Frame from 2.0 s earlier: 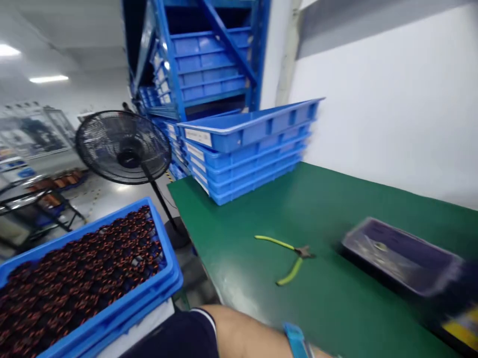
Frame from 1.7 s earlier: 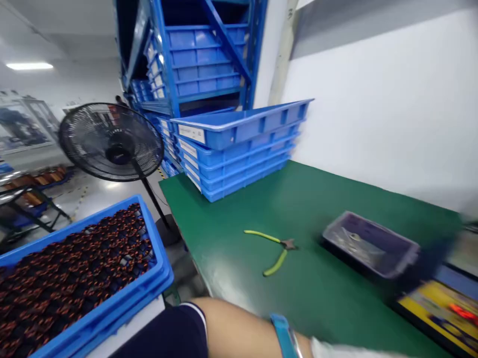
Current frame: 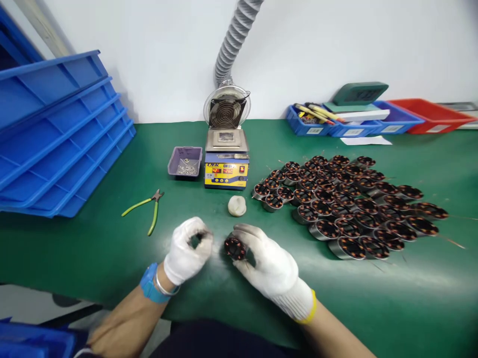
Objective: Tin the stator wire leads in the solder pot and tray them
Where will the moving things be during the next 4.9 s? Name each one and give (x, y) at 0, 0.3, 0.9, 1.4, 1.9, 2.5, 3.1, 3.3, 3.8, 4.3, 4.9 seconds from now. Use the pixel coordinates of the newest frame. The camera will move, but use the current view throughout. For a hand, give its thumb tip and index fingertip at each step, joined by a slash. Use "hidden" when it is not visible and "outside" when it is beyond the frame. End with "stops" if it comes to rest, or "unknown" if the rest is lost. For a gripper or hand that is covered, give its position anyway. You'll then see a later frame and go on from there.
copper-wound stator: (235, 248) (241, 246) (254, 209) (253, 206) (256, 197) (236, 107) (233, 111) (237, 107) (260, 242) (256, 248) (256, 248)
left hand: (212, 233)/(212, 239) (228, 247)/(217, 257) (234, 229)/(222, 197) (236, 226)/(234, 197) (236, 227)/(234, 199) (234, 217)/(226, 195) (234, 215)/(228, 195) (234, 215)/(227, 195) (226, 205)/(217, 190) (218, 204)/(207, 192) (227, 230)/(234, 239)
right hand: (240, 252)/(231, 233) (245, 251)/(237, 232) (254, 216)/(252, 201) (251, 213)/(254, 199) (257, 204)/(255, 203) (236, 118)/(234, 119) (221, 124)/(236, 117) (224, 117)/(239, 118) (258, 251)/(258, 228) (273, 211)/(274, 202) (247, 244)/(244, 240)

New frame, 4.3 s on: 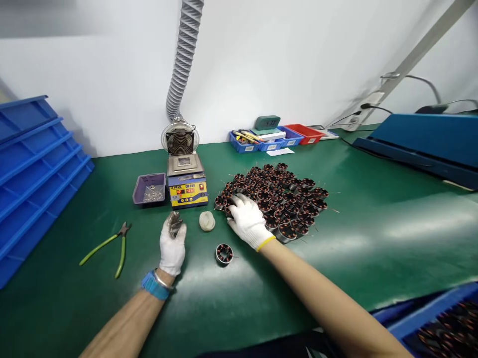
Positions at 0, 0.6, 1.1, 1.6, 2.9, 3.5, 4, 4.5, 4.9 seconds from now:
copper-wound stator: hidden (199, 249) (188, 269) (192, 262) (216, 260) (212, 268) (224, 222) (219, 221) (216, 214)
left hand: (184, 222)/(174, 214) (192, 243)/(201, 251) (196, 265)/(202, 253) (186, 255)/(193, 247) (185, 277)/(187, 278) (196, 258)/(188, 274) (209, 239)/(195, 211) (208, 230)/(205, 211) (206, 231)/(205, 210)
right hand: (232, 218)/(231, 210) (209, 251)/(206, 248) (183, 266)/(189, 258) (190, 259)/(196, 256) (224, 261)/(208, 243) (224, 273)/(204, 253) (226, 229)/(220, 211) (219, 228)/(217, 215) (220, 220)/(215, 210)

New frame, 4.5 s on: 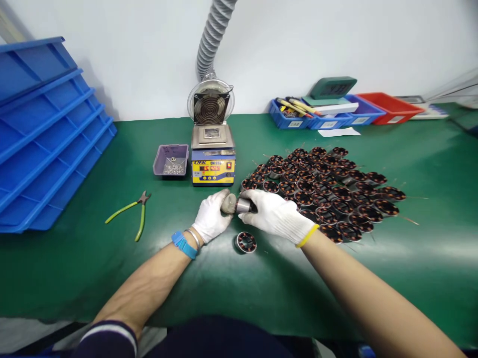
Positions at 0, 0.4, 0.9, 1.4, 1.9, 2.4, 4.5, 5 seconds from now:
copper-wound stator: (245, 206) (242, 198) (241, 138) (219, 106) (221, 105) (278, 233) hidden (259, 246)
copper-wound stator: hidden hidden hidden hidden hidden hidden (212, 251) (187, 223)
left hand: (230, 213)/(230, 192) (228, 213)/(229, 191) (233, 209)/(220, 186) (228, 200)/(217, 184) (228, 200)/(218, 184) (223, 196)/(216, 183) (202, 236)/(209, 231) (208, 229)/(183, 212)
right hand: (245, 214)/(243, 199) (247, 206)/(242, 194) (244, 144)/(241, 135) (223, 117)/(222, 111) (211, 114)/(225, 119) (272, 242)/(269, 219) (212, 245)/(217, 239) (264, 233)/(259, 229)

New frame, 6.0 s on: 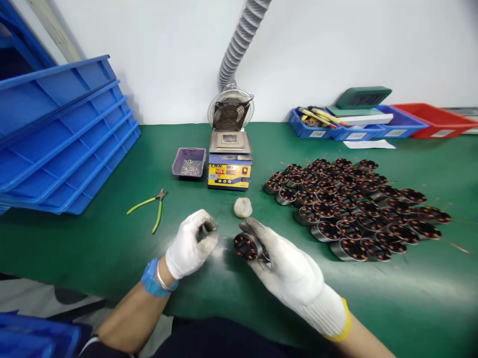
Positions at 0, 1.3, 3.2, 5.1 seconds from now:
copper-wound stator: (247, 247) (262, 201) (264, 130) hidden
left hand: (219, 235)/(216, 238) (243, 224)/(241, 196) (240, 203)/(232, 187) unknown
right hand: (257, 253)/(243, 221) (266, 207)/(261, 202) (257, 134)/(263, 136) (237, 231)/(233, 234)

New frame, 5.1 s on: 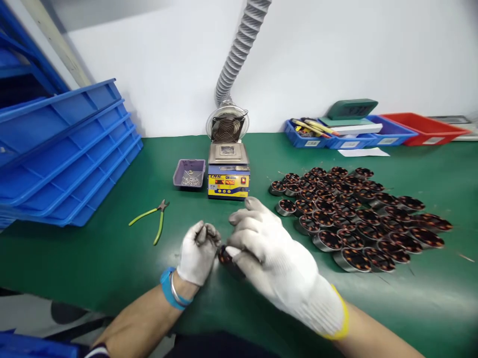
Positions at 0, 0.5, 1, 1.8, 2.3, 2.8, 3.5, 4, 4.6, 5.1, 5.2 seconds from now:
copper-wound stator: (226, 256) (229, 251) (240, 264) (260, 274) (260, 275) (274, 225) (265, 214) (259, 209) (236, 124) (236, 125) (235, 129)
right hand: (235, 242)/(231, 245) (263, 247)/(260, 242) (245, 270)/(241, 248) (271, 276)/(257, 258) (269, 279)/(258, 260) (279, 240)/(272, 219) (266, 224)/(261, 208) (263, 213)/(260, 213) (237, 134)/(233, 131) (229, 135)/(240, 130) (226, 139)/(238, 133)

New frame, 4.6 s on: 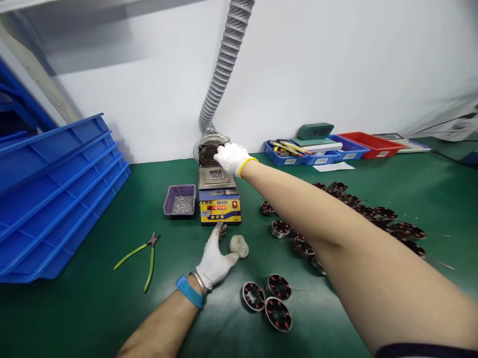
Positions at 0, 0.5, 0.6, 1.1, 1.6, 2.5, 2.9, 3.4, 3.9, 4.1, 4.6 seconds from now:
copper-wound stator: (220, 152) (221, 153) (220, 156) (268, 207) (288, 305) (288, 305) (288, 305) (288, 305) (288, 305) (288, 305) hidden
copper-wound stator: hidden hidden hidden hidden hidden (240, 300) (249, 312) (231, 297) (226, 294) (223, 286) (243, 302)
left hand: (235, 255)/(222, 223) (236, 251)/(223, 224) (235, 251)/(223, 224) (233, 247)/(223, 223) (230, 244)/(219, 223) (226, 275)/(243, 291) (220, 284)/(222, 293) (202, 264)/(206, 276) (234, 296)/(218, 264) (211, 267)/(235, 276) (240, 302)/(232, 297)
right hand: (223, 161)/(219, 158) (215, 162)/(225, 156) (213, 165)/(224, 159) (264, 210)/(266, 202) (309, 309)/(288, 260) (259, 292)/(249, 259) (257, 291)/(260, 300) (240, 285)/(240, 292) (279, 280)/(287, 298) (281, 284)/(272, 264) (254, 308)/(239, 283)

